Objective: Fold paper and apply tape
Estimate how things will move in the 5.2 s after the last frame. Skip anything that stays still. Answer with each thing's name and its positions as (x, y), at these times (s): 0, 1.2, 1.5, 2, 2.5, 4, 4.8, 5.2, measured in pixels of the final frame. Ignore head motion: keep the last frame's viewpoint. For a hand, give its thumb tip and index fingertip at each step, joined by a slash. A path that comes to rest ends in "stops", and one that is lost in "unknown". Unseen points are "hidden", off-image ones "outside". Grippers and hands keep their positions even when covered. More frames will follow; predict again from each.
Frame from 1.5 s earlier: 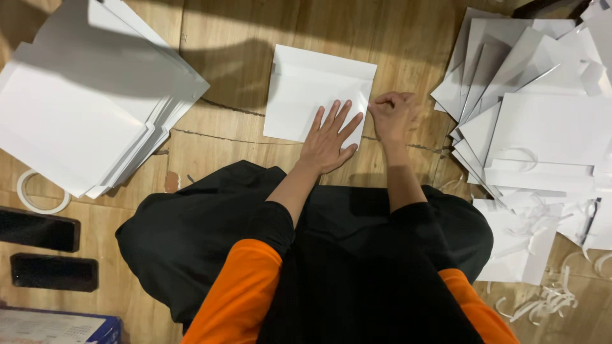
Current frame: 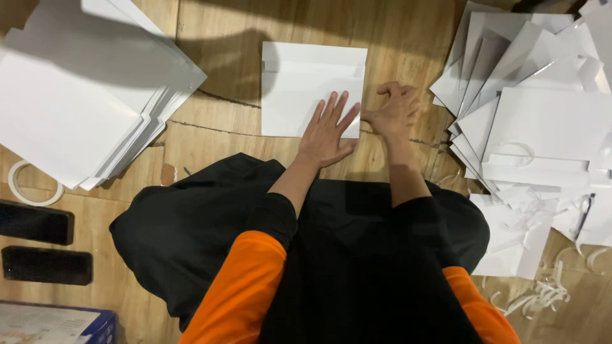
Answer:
white folded paper envelope: (313, 90) (311, 91) (312, 92) (301, 117) (301, 116) (303, 117) (305, 128) (295, 123)
left hand: (356, 144)/(359, 104) (356, 145)/(357, 102) (355, 145)/(352, 100) (354, 163)/(340, 122) (353, 161)/(340, 119) (344, 142)/(343, 123) (342, 127)/(331, 99) (329, 131)/(324, 112)
right hand: (357, 114)/(380, 94) (358, 106)/(362, 104) (362, 114)/(358, 109) (343, 125)/(354, 123) (357, 128)/(359, 118) (357, 131)/(373, 114) (332, 145)/(361, 131) (316, 152)/(337, 143)

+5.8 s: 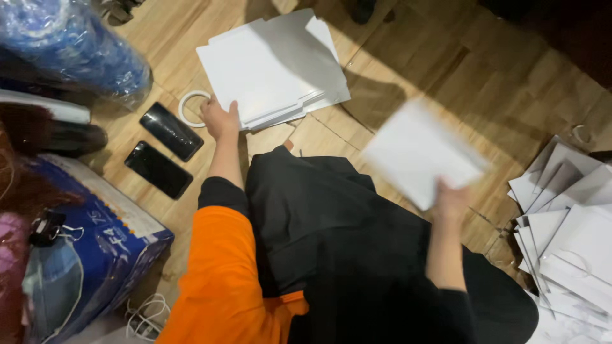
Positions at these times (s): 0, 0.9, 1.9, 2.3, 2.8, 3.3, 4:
white folded paper envelope: (425, 155) outside stops
white die-cut paper sheet: (266, 69) (367, 64) (441, 146) (442, 146) (430, 173) (424, 173) (419, 176)
left hand: (234, 102)/(216, 97) (307, 74)/(301, 53) (405, 182)/(402, 159) (404, 175)/(408, 137) (428, 162)/(443, 120) (431, 158)/(431, 130) (430, 156)/(429, 131)
right hand: (439, 176)/(456, 169) (393, 163)/(418, 146) (410, 187)/(428, 188) (426, 181)/(454, 167) (429, 151)/(452, 130) (465, 164)/(464, 162) (458, 159)/(461, 164)

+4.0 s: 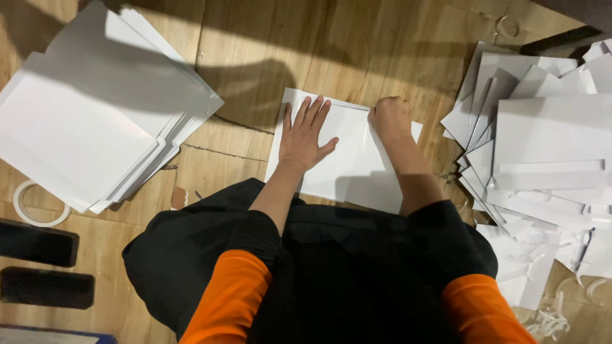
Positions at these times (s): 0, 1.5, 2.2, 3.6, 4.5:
white die-cut paper sheet: (342, 153) (336, 138) (336, 138) (461, 134) (361, 122)
left hand: (339, 138)/(328, 104) (341, 191)/(328, 152) (336, 182)/(328, 152) (342, 140)/(347, 133) (312, 152)/(305, 151)
right hand: (378, 111)/(383, 117) (351, 188)/(351, 182) (346, 189)/(348, 189) (479, 154)/(485, 175) (390, 160)/(402, 160)

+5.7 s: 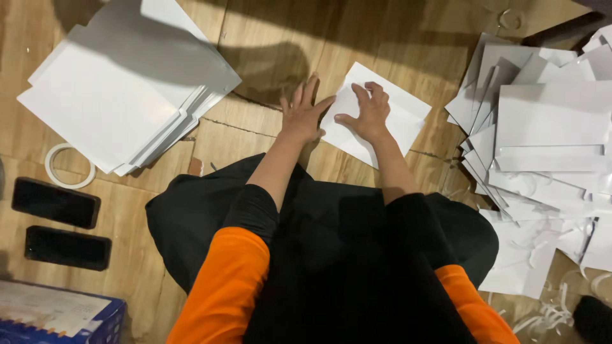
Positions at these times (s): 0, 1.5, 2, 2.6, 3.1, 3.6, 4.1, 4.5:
white die-cut paper sheet: (374, 117) (381, 118) (352, 108) (353, 107) (350, 106) (351, 110) (343, 130) (346, 132)
left hand: (324, 134)/(334, 99) (332, 143)/(339, 109) (376, 158)/(373, 127) (379, 165)/(377, 129) (373, 173)/(382, 139) (373, 162)/(374, 126) (363, 179)/(365, 146) (364, 184)/(368, 149)
right hand: (335, 119)/(353, 88) (431, 133)/(433, 130) (382, 142)/(388, 136) (379, 149)/(389, 135) (391, 107)/(412, 107) (372, 154)/(411, 122) (373, 152)/(394, 139) (400, 117)/(418, 121)

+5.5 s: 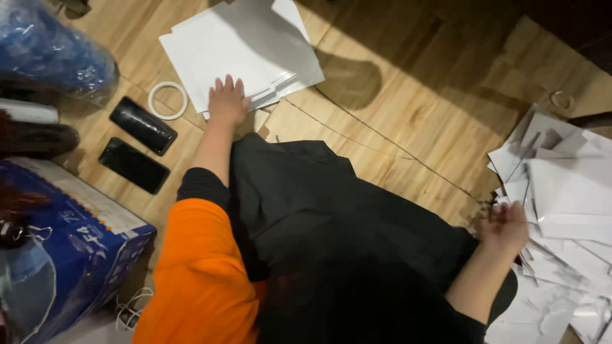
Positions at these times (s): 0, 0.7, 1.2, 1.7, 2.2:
white die-cut paper sheet: (234, 53) (238, 54) (241, 52) (441, 106) (429, 148)
left hand: (249, 97)/(238, 79) (232, 102)/(234, 100) (225, 91)/(227, 92) (392, 150)/(390, 150) (385, 174)/(389, 153)
right hand: (516, 204)/(510, 209) (448, 173)/(448, 168) (436, 170)/(438, 164) (404, 161)/(406, 153) (402, 183)/(420, 179)

